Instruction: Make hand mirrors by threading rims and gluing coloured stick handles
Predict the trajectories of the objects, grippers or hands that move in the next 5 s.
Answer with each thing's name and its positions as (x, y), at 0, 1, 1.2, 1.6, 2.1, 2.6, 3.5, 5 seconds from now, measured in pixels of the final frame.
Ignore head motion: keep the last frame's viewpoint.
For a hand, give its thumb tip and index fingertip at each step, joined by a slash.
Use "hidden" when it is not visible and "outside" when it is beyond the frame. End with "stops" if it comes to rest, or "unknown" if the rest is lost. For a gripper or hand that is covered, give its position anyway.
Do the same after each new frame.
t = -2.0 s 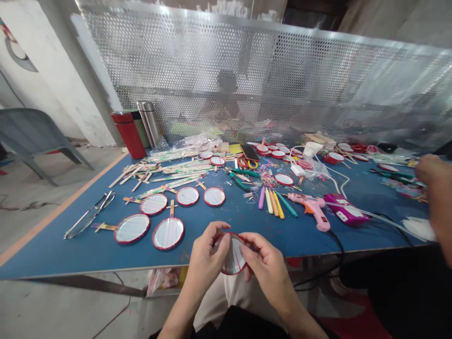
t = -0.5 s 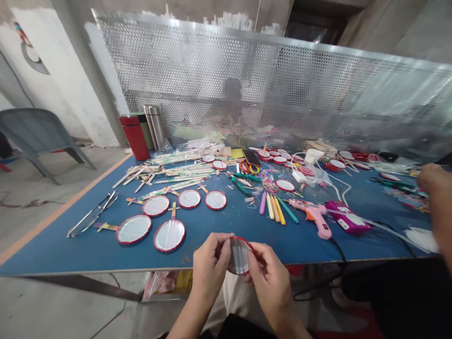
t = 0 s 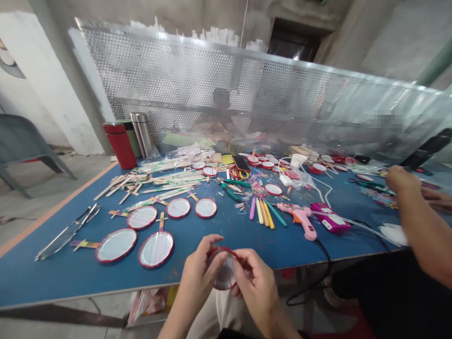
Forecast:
round red-rimmed mirror with elastic threads: (225, 269) (228, 258) (227, 260) (228, 262) (229, 261) (228, 258) (226, 262) (230, 270)
left hand: (224, 250)/(223, 242) (217, 246)/(221, 246) (217, 247)/(223, 246) (219, 258)/(224, 252) (218, 257)/(222, 252) (216, 253)/(220, 245) (219, 252)/(223, 246) (219, 255)/(228, 256)
right hand: (233, 258)/(230, 260) (237, 250)/(234, 252) (237, 251)/(232, 252) (240, 251)/(233, 252) (240, 251)/(233, 252) (240, 249)/(233, 249) (239, 253)/(232, 252) (241, 267)/(235, 264)

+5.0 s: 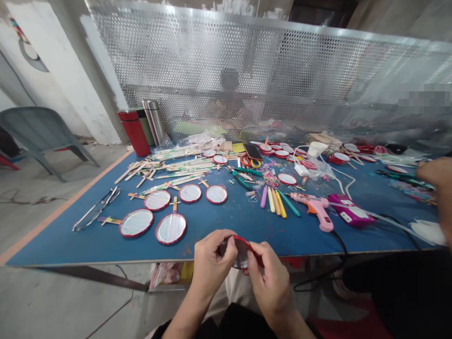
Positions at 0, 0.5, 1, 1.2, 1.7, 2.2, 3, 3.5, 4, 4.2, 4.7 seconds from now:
round red-rimmed mirror with elastic threads: (240, 253) (239, 253) (235, 255) (241, 241) (241, 234) (239, 233) (235, 241) stops
left hand: (230, 239)/(238, 240) (228, 238)/(237, 240) (224, 233)/(230, 231) (233, 243)/(231, 220) (233, 252)/(230, 216) (230, 250)/(228, 215) (230, 236)/(225, 218) (234, 254)/(236, 217) (232, 258)/(233, 216) (229, 259)/(232, 217) (227, 260)/(230, 217)
right hand: (251, 252)/(245, 248) (250, 251)/(244, 248) (248, 249)/(242, 248) (254, 236)/(252, 239) (253, 229)/(254, 232) (251, 228)/(251, 232) (246, 237)/(245, 239) (246, 234)/(244, 237) (245, 231)/(243, 235) stops

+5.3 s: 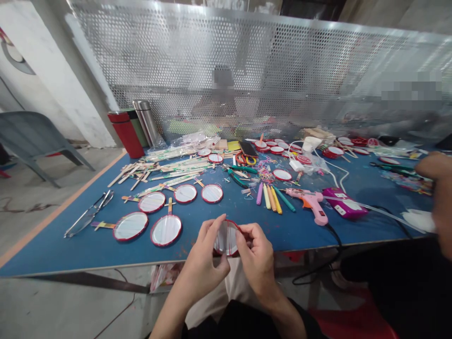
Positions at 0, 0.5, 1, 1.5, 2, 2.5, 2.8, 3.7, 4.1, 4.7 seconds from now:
round red-rimmed mirror with elastic threads: (227, 238) (228, 242) (228, 247) (230, 246) (229, 248) (228, 249) (228, 247) (232, 248) (222, 233) (226, 235)
left hand: (220, 252)/(227, 215) (224, 233)/(226, 220) (224, 235)/(227, 226) (226, 234)/(230, 236) (228, 233)/(227, 242) (228, 233)/(231, 235) (224, 232)/(227, 236) (234, 229)/(231, 239) (222, 216)/(220, 222) (227, 217)/(226, 226)
right hand: (238, 231)/(235, 233) (239, 236)/(235, 237) (240, 238)/(236, 240) (275, 176)/(272, 182) (265, 158)/(266, 155) (267, 156)/(269, 156) (251, 202)/(251, 206) (279, 165)/(280, 166) (275, 165)/(276, 161) (265, 171)/(265, 168)

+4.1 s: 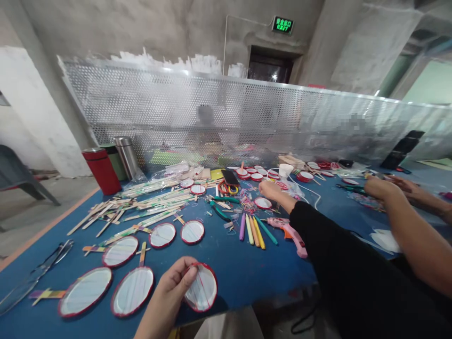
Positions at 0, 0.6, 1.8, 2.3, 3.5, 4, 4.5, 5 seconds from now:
round red-rimmed mirror with elastic threads: (200, 287) (203, 289) (205, 293) (205, 293) (200, 301) (200, 292) stops
thin elastic thread loop: hidden hidden hidden (240, 205) (205, 272) (204, 294) stops
left hand: (199, 264)/(199, 270) (204, 267)/(205, 275) (206, 272)/(207, 279) (206, 272)/(206, 279) (201, 277)/(202, 277) (192, 272)/(195, 270) stops
right hand: (256, 193)/(256, 189) (247, 201)/(247, 197) (249, 205)/(249, 201) (240, 210)/(244, 212) (208, 272)/(213, 277) (211, 305)/(213, 317) (209, 310)/(212, 319) (209, 306)/(212, 316)

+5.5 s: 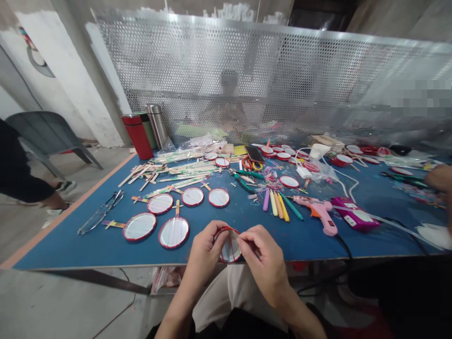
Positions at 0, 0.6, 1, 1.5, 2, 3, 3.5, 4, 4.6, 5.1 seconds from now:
round red-rimmed mirror with elastic threads: (230, 245) (229, 244) (230, 243) (229, 244) (230, 242) (230, 228) (231, 230) (232, 228) stops
left hand: (227, 231)/(231, 232) (227, 231)/(232, 232) (226, 229)/(231, 230) (227, 231)/(232, 231) (225, 228)/(229, 228) (220, 222)/(223, 224) (223, 223)/(224, 224) (226, 225)/(226, 227) (230, 226)/(228, 227) (230, 226)/(231, 229)
right hand: (243, 239)/(239, 244) (241, 237)/(236, 243) (238, 235)/(239, 238) (240, 235)/(234, 240) (248, 233)/(242, 235) (242, 225)/(239, 229) (244, 228)/(239, 231) (246, 227)/(242, 230) (247, 228)/(244, 231) (251, 226)/(247, 227)

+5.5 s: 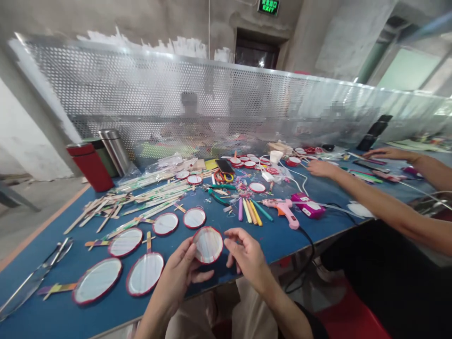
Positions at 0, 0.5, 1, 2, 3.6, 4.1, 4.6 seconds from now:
round red-rimmed mirror with elastic threads: (208, 245) (208, 231) (204, 233) (219, 256) (191, 237) stops
left hand: (203, 245)/(202, 238) (202, 231)/(202, 227) (200, 234)/(198, 231) (209, 242)/(214, 240) (229, 269)/(223, 294) (225, 267)/(231, 260) (226, 265)/(233, 270)
right hand: (227, 237)/(226, 238) (256, 227)/(262, 243) (257, 228)/(264, 244) (254, 229)/(261, 245) (214, 212)/(211, 213) (249, 176)/(251, 171) (251, 180)/(253, 174)

